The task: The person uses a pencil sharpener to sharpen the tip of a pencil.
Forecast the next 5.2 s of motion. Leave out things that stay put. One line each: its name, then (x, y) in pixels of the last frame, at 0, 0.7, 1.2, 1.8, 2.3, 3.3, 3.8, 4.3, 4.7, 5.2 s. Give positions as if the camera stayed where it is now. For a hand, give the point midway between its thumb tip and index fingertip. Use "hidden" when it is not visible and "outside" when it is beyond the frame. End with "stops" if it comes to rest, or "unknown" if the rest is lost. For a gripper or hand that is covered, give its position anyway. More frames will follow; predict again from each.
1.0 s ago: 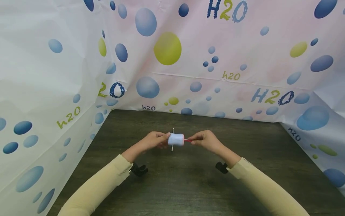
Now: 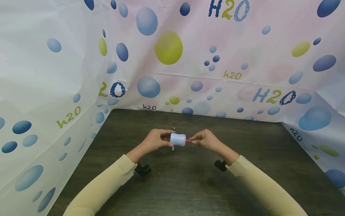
light blue pencil sharpener: (178, 140) (177, 138) (177, 138) (177, 139) (176, 140) (163, 131) (160, 129) (160, 128) stops
red pencil: (193, 142) (193, 139) (192, 140) (192, 142) (192, 143) (197, 142) (201, 140) (204, 137) (203, 134) (200, 134)
left hand: (174, 139) (172, 136) (173, 139) (173, 140) (173, 140) (160, 132) (156, 130) stops
right hand: (191, 142) (190, 140) (189, 141) (190, 143) (190, 144) (198, 144) (200, 140) (202, 137) (201, 134) (199, 132)

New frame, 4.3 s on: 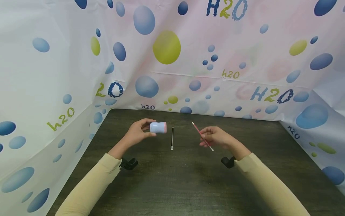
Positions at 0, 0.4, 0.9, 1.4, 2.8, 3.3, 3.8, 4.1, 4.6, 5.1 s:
red pencil: (203, 136) (201, 133) (198, 133) (196, 135) (193, 139) stops
right hand: (200, 136) (199, 133) (198, 132) (196, 133) (192, 137) (192, 138) (192, 138) (192, 138) (194, 137) (198, 135)

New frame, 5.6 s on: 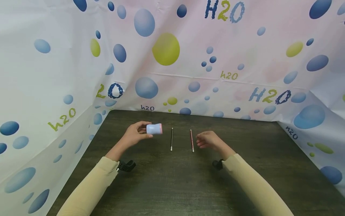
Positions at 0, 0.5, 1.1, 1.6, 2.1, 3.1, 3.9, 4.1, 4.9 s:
right hand: (197, 137) (187, 141) (177, 139) (173, 138) (172, 139) (171, 141) (172, 138) stops

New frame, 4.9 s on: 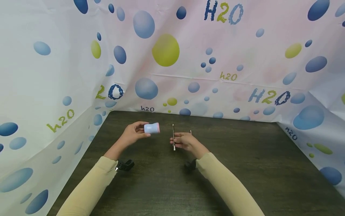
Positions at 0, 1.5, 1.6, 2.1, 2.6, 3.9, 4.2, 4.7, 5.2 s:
light blue pencil sharpener: (152, 128) (153, 129) (153, 129) (155, 130) (158, 131) (168, 137) (167, 138) stops
black pencil: (174, 137) (184, 138) (186, 139) (192, 138) (191, 136) (187, 139) stops
left hand: (148, 129) (149, 130) (149, 130) (151, 131) (153, 131) (163, 137) (163, 138) (166, 140) (167, 139)
right hand: (174, 137) (184, 138) (185, 139) (192, 139) (193, 137) (187, 140) (187, 141) stops

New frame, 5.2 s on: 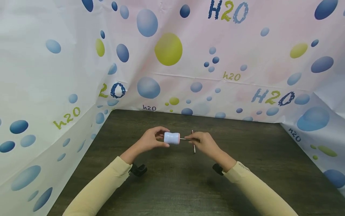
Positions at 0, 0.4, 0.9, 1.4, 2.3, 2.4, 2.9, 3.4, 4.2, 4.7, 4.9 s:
light blue pencil sharpener: (172, 138) (176, 135) (174, 139) (174, 138) (177, 135) (177, 136) (175, 138) (176, 139) (176, 139) (178, 140) (179, 141)
right hand: (187, 141) (192, 138) (191, 140) (189, 141) (195, 136) (195, 136) (190, 141) (191, 143) (194, 139) (194, 142) (194, 144)

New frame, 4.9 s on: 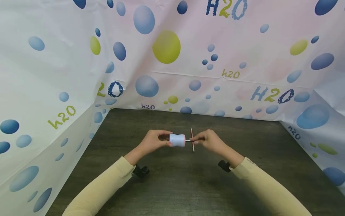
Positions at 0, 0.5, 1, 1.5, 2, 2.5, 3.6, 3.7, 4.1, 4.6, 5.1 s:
light blue pencil sharpener: (177, 140) (177, 137) (176, 137) (179, 139) (178, 133) (177, 136) (177, 133) (176, 134) (177, 133) (180, 138) (177, 133)
black pencil: (192, 140) (192, 139) (191, 137) (193, 140) (193, 135) (192, 135) (192, 132) (192, 133) (192, 133) (194, 139) (192, 133)
left hand: (172, 140) (172, 136) (171, 138) (174, 140) (172, 130) (171, 137) (169, 131) (169, 134) (170, 133) (173, 139) (171, 132)
right hand: (193, 143) (192, 140) (194, 137) (193, 142) (192, 137) (195, 136) (193, 133) (194, 133) (193, 133) (193, 141) (195, 133)

